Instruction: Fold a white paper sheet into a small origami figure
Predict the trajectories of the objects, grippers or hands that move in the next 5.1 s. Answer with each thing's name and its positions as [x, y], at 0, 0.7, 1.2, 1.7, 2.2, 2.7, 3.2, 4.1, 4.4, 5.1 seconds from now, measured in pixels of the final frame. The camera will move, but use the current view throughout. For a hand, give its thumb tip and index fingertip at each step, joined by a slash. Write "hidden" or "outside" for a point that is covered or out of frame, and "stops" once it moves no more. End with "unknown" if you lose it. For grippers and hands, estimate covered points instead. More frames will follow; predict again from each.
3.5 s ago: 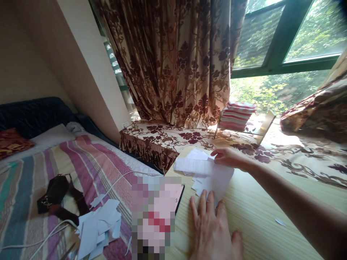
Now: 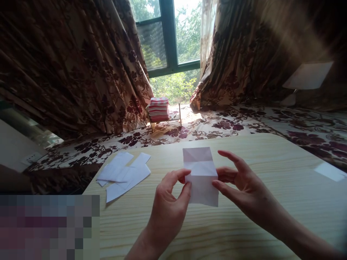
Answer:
white paper sheet: [201, 176] [199, 175] [195, 176] [207, 194] [206, 191] [204, 195] [198, 192] [170, 158] [167, 143] [200, 202]
left hand: [189, 183]/[192, 172] [187, 181]/[188, 178] [190, 177]/[196, 176] [202, 190]/[210, 190] [198, 183]/[207, 192] [201, 190]/[204, 198] [163, 168]/[168, 169] [153, 168]/[159, 164] [155, 168]/[160, 165] [193, 194]/[197, 204]
right hand: [215, 180]/[216, 155] [217, 181]/[210, 180] [218, 181]/[209, 166] [213, 188]/[205, 188] [215, 188]/[204, 188] [207, 188]/[208, 197] [202, 188]/[202, 196] [173, 155]/[175, 156] [168, 141]/[170, 138] [199, 191]/[203, 201]

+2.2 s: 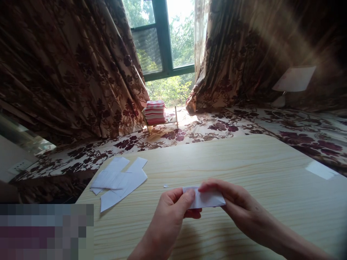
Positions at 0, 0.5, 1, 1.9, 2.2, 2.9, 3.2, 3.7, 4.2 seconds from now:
white paper sheet: [204, 197] [201, 201] [195, 198] [167, 163] [164, 148] [198, 210] [198, 219] stops
left hand: [195, 189]/[204, 198] [198, 196]/[202, 204] [160, 174]/[165, 175] [150, 174]/[156, 170] [151, 174]/[157, 171] [190, 201]/[194, 212] [191, 209]/[191, 221] [187, 206]/[186, 220] [190, 209]/[187, 221]
right hand: [212, 194]/[202, 194] [204, 194]/[206, 204] [200, 194]/[200, 202] [170, 160]/[172, 161] [165, 145]/[167, 142] [197, 197]/[201, 207] [197, 206]/[204, 216] [199, 205]/[209, 217] [198, 211]/[207, 222]

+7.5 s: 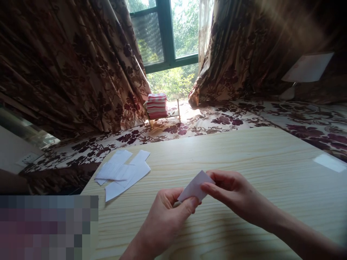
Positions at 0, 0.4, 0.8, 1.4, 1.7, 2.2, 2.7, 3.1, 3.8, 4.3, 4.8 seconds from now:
white paper sheet: [196, 188] [198, 188] [189, 188] [201, 181] [202, 195] [200, 201] [202, 210] [204, 211] [204, 208] [205, 200] [186, 186]
left hand: [199, 199]/[196, 216] [198, 196]/[197, 211] [192, 197]/[190, 213] [185, 196]/[191, 187] [188, 194]/[193, 198] [195, 196]/[197, 205] [195, 203]/[197, 214] [197, 205]/[202, 218] [195, 201]/[198, 217] [196, 199]/[195, 203] [180, 189]/[179, 195]

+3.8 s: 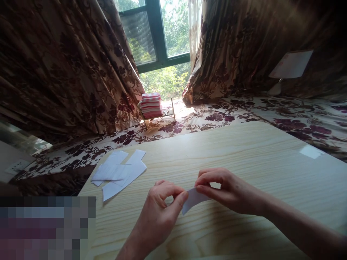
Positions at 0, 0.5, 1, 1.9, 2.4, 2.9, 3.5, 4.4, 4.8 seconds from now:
white paper sheet: [195, 198] [195, 190] [178, 179] [183, 183] [183, 179] [180, 181] [172, 186] [157, 192] [166, 206]
left hand: [187, 192]/[190, 206] [187, 190]/[186, 194] [172, 183]/[172, 188] [177, 186]/[178, 192] [160, 176]/[179, 177] [168, 183]/[177, 185] [163, 177]/[166, 186] [140, 169]/[144, 165] [154, 173]/[162, 174]
right hand: [195, 189]/[202, 202] [197, 182]/[200, 193] [200, 172]/[195, 169] [197, 180]/[196, 182] [200, 182]/[196, 181] [201, 185]/[194, 184] [197, 205]/[187, 196] [185, 216]/[173, 218] [192, 197]/[185, 188]

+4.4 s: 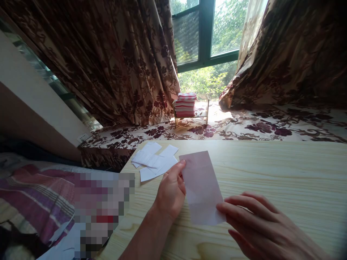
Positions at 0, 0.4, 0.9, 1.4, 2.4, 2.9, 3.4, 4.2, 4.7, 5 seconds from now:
white paper sheet: [202, 188] [212, 205] [258, 202] [259, 214] [252, 223] [250, 218] [247, 211] [249, 193] [250, 198] [250, 197]
left hand: [187, 161]/[189, 159] [201, 169]/[208, 173] [261, 195]/[259, 199] [257, 202]/[263, 213] [241, 193]/[252, 202] [240, 189]/[242, 197] [244, 183]/[250, 194] [243, 181]/[250, 182] [240, 181]/[244, 183] [240, 181]/[244, 184]
right hand: [234, 222]/[219, 219] [245, 206]/[238, 195] [281, 172]/[272, 158] [268, 189]/[261, 187] [257, 196]/[250, 196] [260, 196]/[248, 193] [261, 194]/[247, 193] [255, 183]/[255, 193] [258, 179]/[256, 195] [257, 184]/[253, 194]

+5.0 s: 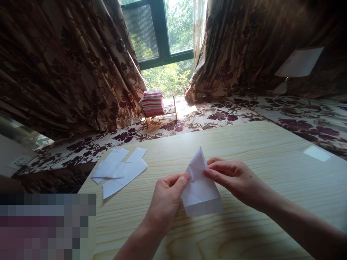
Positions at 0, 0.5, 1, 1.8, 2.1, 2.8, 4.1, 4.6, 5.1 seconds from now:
white paper sheet: [201, 186] [198, 185] [198, 186] [201, 187] [201, 190] [211, 212] [204, 201] [199, 208] [196, 210]
left hand: [192, 174]/[198, 175] [192, 174]/[197, 176] [191, 173]/[195, 174] [194, 174]/[201, 178] [192, 175]/[200, 181] [200, 184]/[198, 208] [189, 180]/[190, 196] [188, 181]/[189, 194] [186, 179]/[183, 195]
right hand: [204, 173]/[203, 183] [203, 175]/[198, 181] [204, 169]/[204, 172] [204, 173]/[207, 180] [206, 169]/[205, 173] [207, 170]/[208, 178] [198, 183]/[197, 184] [197, 185]/[190, 184] [199, 188]/[184, 186]

